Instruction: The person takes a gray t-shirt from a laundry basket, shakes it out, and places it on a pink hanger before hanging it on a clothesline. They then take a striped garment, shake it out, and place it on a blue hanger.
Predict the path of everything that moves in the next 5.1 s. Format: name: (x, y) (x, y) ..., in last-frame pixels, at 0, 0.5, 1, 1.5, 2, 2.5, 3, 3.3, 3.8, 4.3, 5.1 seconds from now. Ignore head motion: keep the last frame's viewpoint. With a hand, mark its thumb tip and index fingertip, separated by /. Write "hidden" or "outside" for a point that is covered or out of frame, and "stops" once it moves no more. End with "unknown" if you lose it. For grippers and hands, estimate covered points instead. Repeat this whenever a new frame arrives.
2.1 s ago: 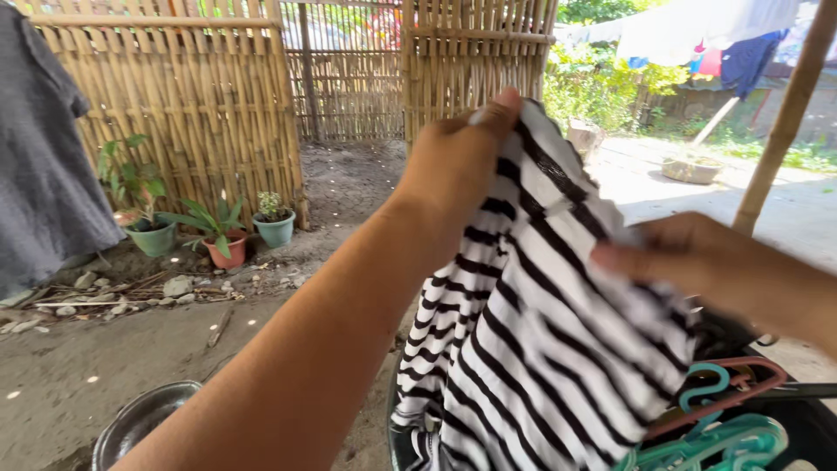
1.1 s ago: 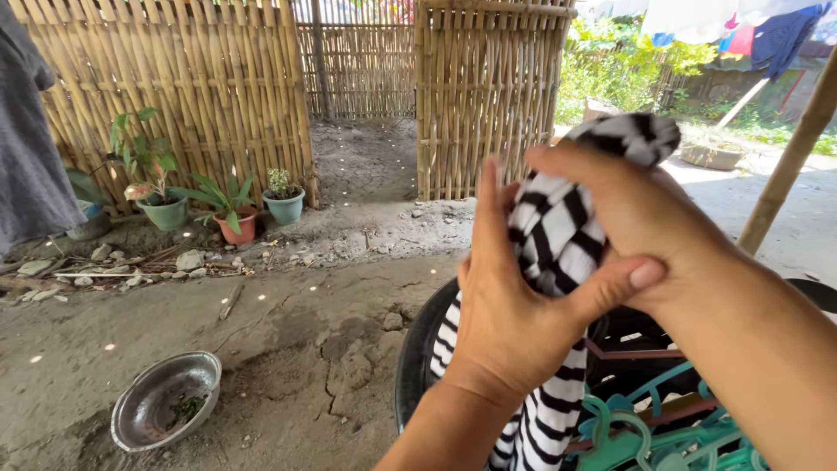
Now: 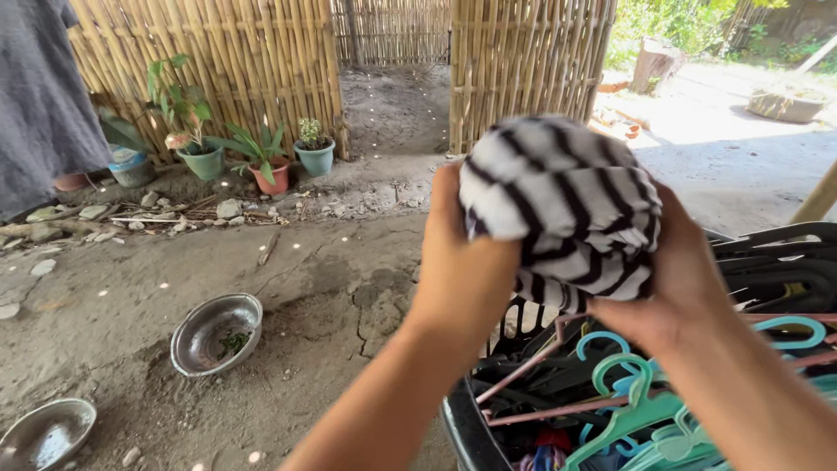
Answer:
black and white striped shorts: (560, 213) (478, 184) (451, 203) (427, 188) (448, 48) (551, 151) (393, 300) (431, 245) (338, 253) (389, 215) (377, 296)
left hand: (533, 202)/(504, 164) (378, 141)/(476, 163) (469, 91)/(491, 95) (311, 85)/(397, 71) (332, 30)/(370, 39) (557, 269)/(572, 229) (467, 349)/(471, 340) (415, 271)/(426, 279) (241, 147)/(263, 170) (329, 200)/(324, 194) (415, 202)/(417, 204)
right hand: (627, 160)/(578, 154) (458, 173)/(481, 75) (480, 181)/(444, 200) (405, 132)/(410, 42) outside (328, 147)/(275, 127) (338, 255)/(303, 203) (383, 192)/(373, 208) (446, 187)/(411, 170) (434, 89)/(416, 46) (368, 67)/(357, 60)

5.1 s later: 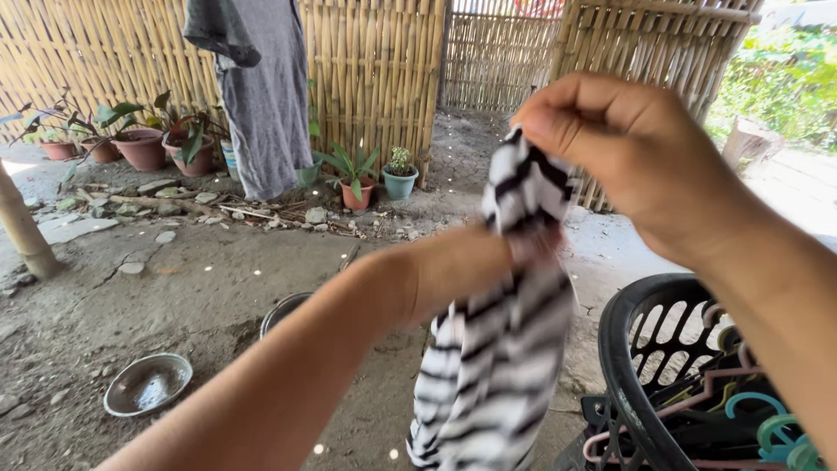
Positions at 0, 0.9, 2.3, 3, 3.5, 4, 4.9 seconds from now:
black and white striped shorts: (504, 327) (515, 307) (445, 282) (526, 319) (509, 275) (502, 327) (535, 226)
left hand: (563, 253)/(543, 254) (419, 146)/(445, 183) (486, 94)/(503, 128) (478, 115)/(487, 161) (517, 253)/(503, 210) (447, 186)/(446, 184) (526, 311)/(454, 230)
right hand: (547, 139)/(530, 130) (622, 213)/(615, 201) (533, 275)/(522, 294) (584, 194)/(587, 163) (606, 176)/(592, 154) (633, 218)/(592, 198) (580, 76)/(580, 78)

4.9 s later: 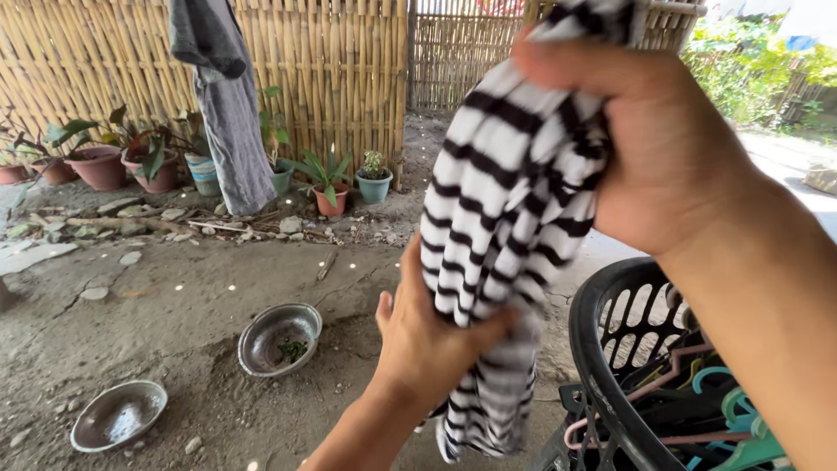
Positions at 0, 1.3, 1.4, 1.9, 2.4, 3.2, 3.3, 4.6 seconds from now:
black and white striped shorts: (510, 229) (475, 265) (477, 233) (530, 266) (447, 255) (565, 181) (588, 173) (417, 271)
left hand: (508, 313)/(432, 234) (414, 195)/(469, 211) (415, 182)/(445, 187) (577, 162)/(576, 159) (417, 169)/(439, 171) (474, 130)/(488, 111) (558, 108)/(571, 60) (502, 330)/(509, 326)
right hand: (542, 80)/(543, 81) (475, 236)/(479, 196) (508, 205)/(493, 202) (494, 264)/(460, 295) (442, 311)/(459, 188) (606, 116)/(616, 130) (602, 126)/(608, 128) (412, 261)/(396, 261)

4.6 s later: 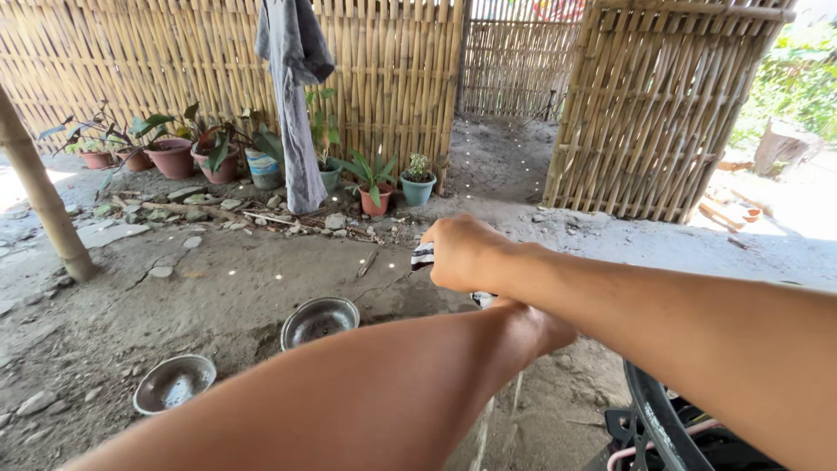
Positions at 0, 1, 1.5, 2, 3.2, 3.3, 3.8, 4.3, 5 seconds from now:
black and white striped shorts: (451, 277) (493, 249) (496, 230) (456, 191) (470, 338) (484, 326) (460, 315) (445, 315) (452, 329)
left hand: (536, 342)/(543, 338) (445, 249)/(413, 257) (505, 222)/(483, 196) (359, 122)/(389, 129) (379, 270)/(350, 270) (333, 255)/(366, 227) (327, 273)/(353, 244) (361, 188)/(398, 175) (359, 193)/(338, 217)
right hand: (447, 267)/(431, 266) (506, 182)/(498, 211) (507, 134)/(484, 142) (608, 170)/(593, 187) (589, 273)/(540, 229) (593, 286)/(549, 210) (563, 280)/(522, 248) (545, 218)/(546, 232) (574, 188)/(569, 200)

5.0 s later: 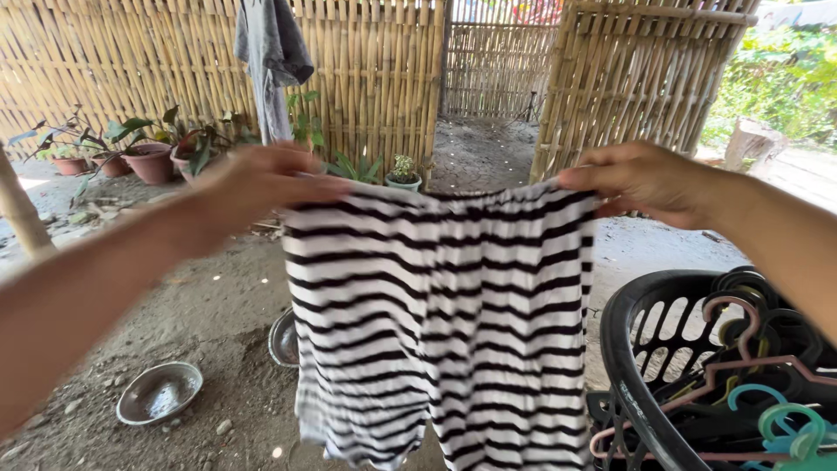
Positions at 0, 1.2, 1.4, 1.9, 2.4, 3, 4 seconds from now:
black and white striped shorts: (442, 321) (421, 320) (395, 345) (392, 313) (434, 292) (480, 345) (414, 256)
left hand: (349, 187)/(328, 211) (415, 168)/(429, 198) (375, 221)/(383, 230) (403, 167)/(426, 196) (318, 176)/(326, 214) (341, 227)/(366, 264) (392, 65)/(452, 117)
right hand: (559, 182)/(555, 193) (536, 297)/(526, 286) (636, 221)/(624, 229) (479, 318)/(460, 349) (620, 222)/(606, 231) (652, 190)/(642, 216) (460, 357)/(460, 339)

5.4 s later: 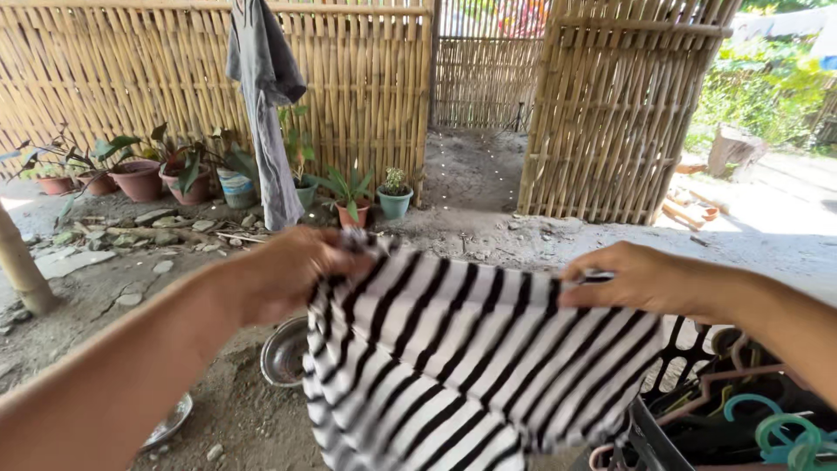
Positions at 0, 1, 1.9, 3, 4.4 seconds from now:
black and white striped shorts: (458, 360) (455, 335) (505, 384) (505, 392) (525, 345)
left hand: (368, 255)/(373, 252) (404, 215)/(422, 242) (482, 204)/(546, 236) (535, 243)/(543, 261) (404, 242)/(416, 262)
right hand: (567, 295)/(563, 286) (534, 249)/(519, 260) (580, 252)/(543, 276) (554, 282)/(530, 273) (706, 231)/(689, 238)

